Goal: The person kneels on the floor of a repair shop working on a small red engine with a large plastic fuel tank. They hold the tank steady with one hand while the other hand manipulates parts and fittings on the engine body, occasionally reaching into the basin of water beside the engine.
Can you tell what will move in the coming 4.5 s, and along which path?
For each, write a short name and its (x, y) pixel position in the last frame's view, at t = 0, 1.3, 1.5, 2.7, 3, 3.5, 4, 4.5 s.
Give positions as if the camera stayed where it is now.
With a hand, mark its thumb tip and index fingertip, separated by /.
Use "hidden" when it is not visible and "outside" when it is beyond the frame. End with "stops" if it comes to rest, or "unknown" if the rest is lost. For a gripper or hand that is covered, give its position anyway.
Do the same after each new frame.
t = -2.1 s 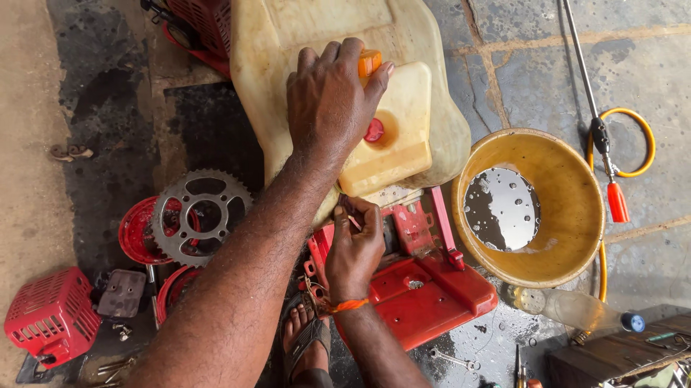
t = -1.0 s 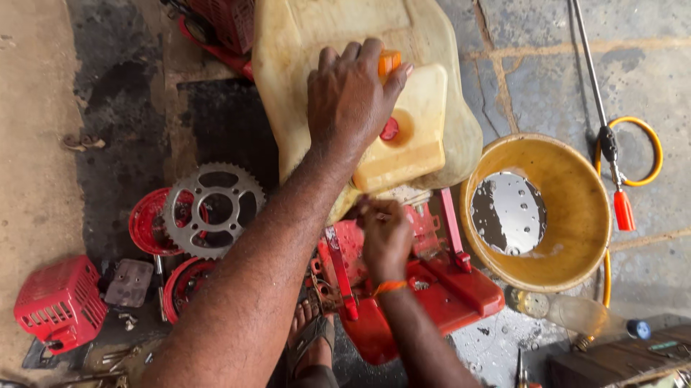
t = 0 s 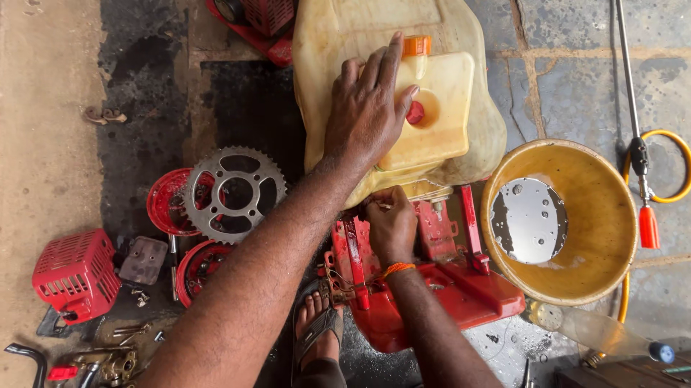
small dark wet rag: (374, 202) (382, 196) (381, 198) (427, 208) (424, 208) (356, 222) (390, 216) (424, 209)
left hand: (416, 91)/(397, 31) (420, 93)/(403, 35) (420, 94)/(403, 38) (416, 92)/(400, 39) (414, 92)/(397, 39) (400, 92)/(387, 42) (402, 92)/(389, 43) (409, 92)/(395, 42)
right hand: (371, 204)/(375, 201) (389, 190)/(393, 189) (385, 202)/(388, 198) (415, 201)/(412, 201) (423, 202)/(422, 203) (360, 198)/(356, 190) (357, 205)/(354, 203) (430, 199)/(425, 193)

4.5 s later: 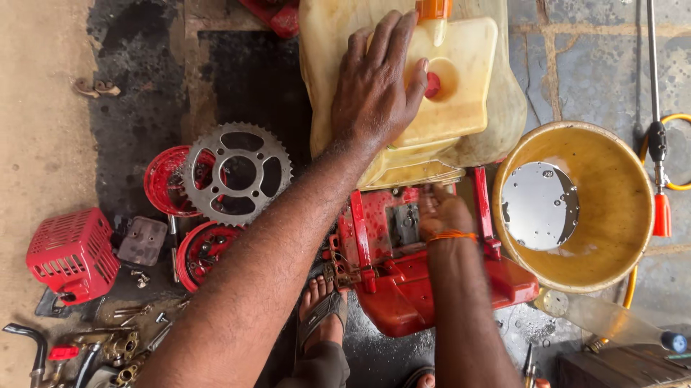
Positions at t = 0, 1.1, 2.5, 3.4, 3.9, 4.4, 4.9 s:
small dark wet rag: (429, 193) (413, 226) (429, 166) (465, 148) (461, 157) (468, 165) (464, 189)
left hand: (422, 66)/(409, 10) (421, 69)/(408, 12) (419, 73)/(404, 17) (416, 73)/(403, 19) (415, 71)/(402, 16) stops
right hand: (436, 182)/(430, 176) (429, 210)/(427, 207) (452, 150)/(454, 153) (471, 159)/(465, 147) (466, 175)/(465, 166) (464, 174)/(470, 165) (465, 197)/(485, 194)

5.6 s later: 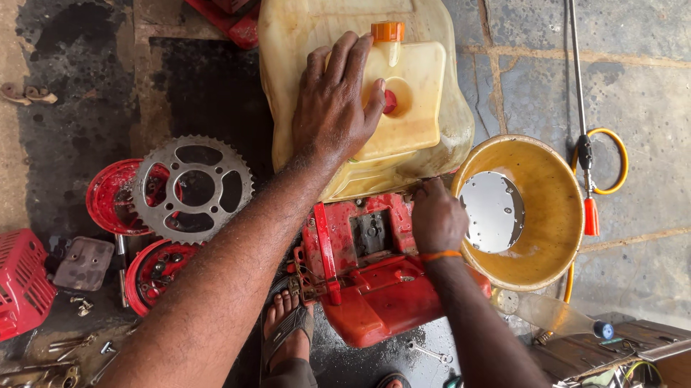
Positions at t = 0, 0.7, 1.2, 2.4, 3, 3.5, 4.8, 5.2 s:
small dark wet rag: (423, 188) (413, 181) hidden (514, 203) (463, 224) (519, 237) (604, 203) (580, 217)
left hand: (379, 86)/(365, 35) (380, 88)/(366, 37) (378, 88)/(364, 37) (379, 88)/(364, 37) (368, 87)/(354, 34) (374, 83)/(361, 32) (330, 199)/(308, 150) (324, 187)/(301, 128)
right hand: (422, 189)/(426, 190) (410, 182)/(412, 187) (405, 197)/(404, 192) (537, 190)/(524, 188) (456, 226)/(463, 216) (527, 218)/(523, 215) (635, 185)/(623, 179) (591, 205)/(578, 205)

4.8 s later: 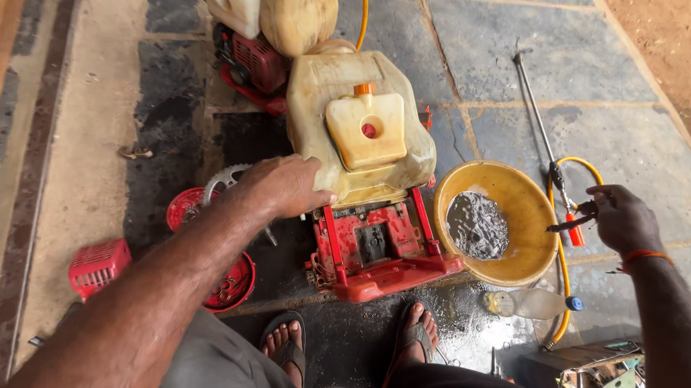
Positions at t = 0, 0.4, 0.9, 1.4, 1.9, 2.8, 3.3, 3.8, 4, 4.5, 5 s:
small dark wet rag: (581, 213) (568, 231) (504, 240) (524, 234) (528, 208) (374, 242) (367, 260) (360, 279) (359, 266) (355, 262) (358, 259)
left hand: (336, 200)/(320, 171) (332, 193)/(316, 157) (292, 201)/(281, 166) (287, 194)/(269, 160) (271, 200)/(254, 166) (336, 214)/(307, 156) (341, 222)/(309, 162) (344, 221)/(311, 163) stops
right hand: (601, 195)/(592, 192) (574, 219)/(563, 221) (512, 229)/(507, 230) (526, 222)/(522, 220) (526, 202)/(534, 213) (383, 251)/(373, 243) (381, 287)/(374, 271) (365, 292)/(349, 272) (375, 278)/(356, 259) (367, 286)/(351, 261) (369, 280)/(352, 261)

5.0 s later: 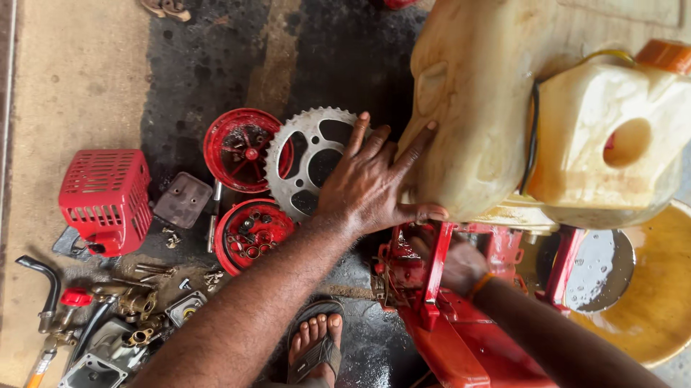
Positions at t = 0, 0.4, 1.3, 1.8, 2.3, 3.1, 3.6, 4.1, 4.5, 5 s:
small dark wet rag: (413, 236) hidden hidden (447, 231) (410, 241) (432, 258) (445, 268) (449, 236) (449, 234) (400, 244)
left hand: (442, 220)/(427, 120) (441, 219)/(426, 121) (440, 217)/(419, 121) (434, 218)/(412, 123) (434, 215)/(411, 120) (443, 218)/(417, 121) (440, 218)/(415, 118) stops
right hand: (418, 264)/(406, 235) (429, 247)/(438, 228) (432, 239)/(430, 221) (433, 244)/(432, 228) (407, 268)/(403, 251) (429, 282)/(421, 269) (446, 271)/(441, 263) (436, 261)/(430, 248) (440, 254)/(432, 241) (401, 273)/(395, 252)

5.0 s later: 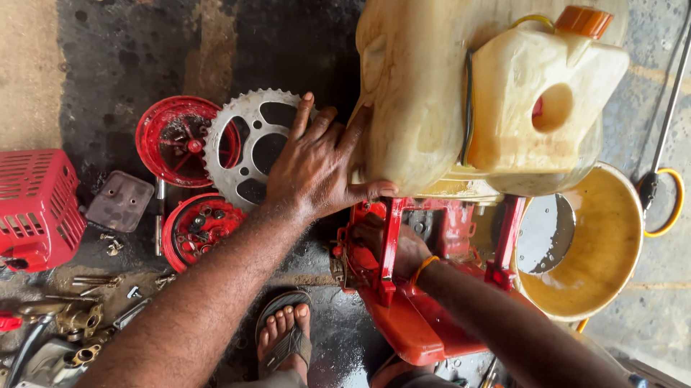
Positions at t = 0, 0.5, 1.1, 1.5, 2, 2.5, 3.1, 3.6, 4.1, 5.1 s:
small dark wet rag: (365, 228) (355, 239) (367, 219) (369, 248) (359, 242) (356, 233) (386, 278) (369, 253) (381, 231) (387, 265)
left hand: (395, 193)/(362, 98) (401, 196)/(368, 102) (405, 196)/(371, 102) stops
right hand: (367, 257)/(361, 238) (362, 267)/(352, 241) (378, 230)/(366, 212) (378, 267)/(359, 243) (364, 263)/(353, 252) (360, 249)/(356, 238) (388, 281)/(382, 287) (372, 263)/(353, 246) (412, 226)/(399, 220) (399, 275)/(388, 267)

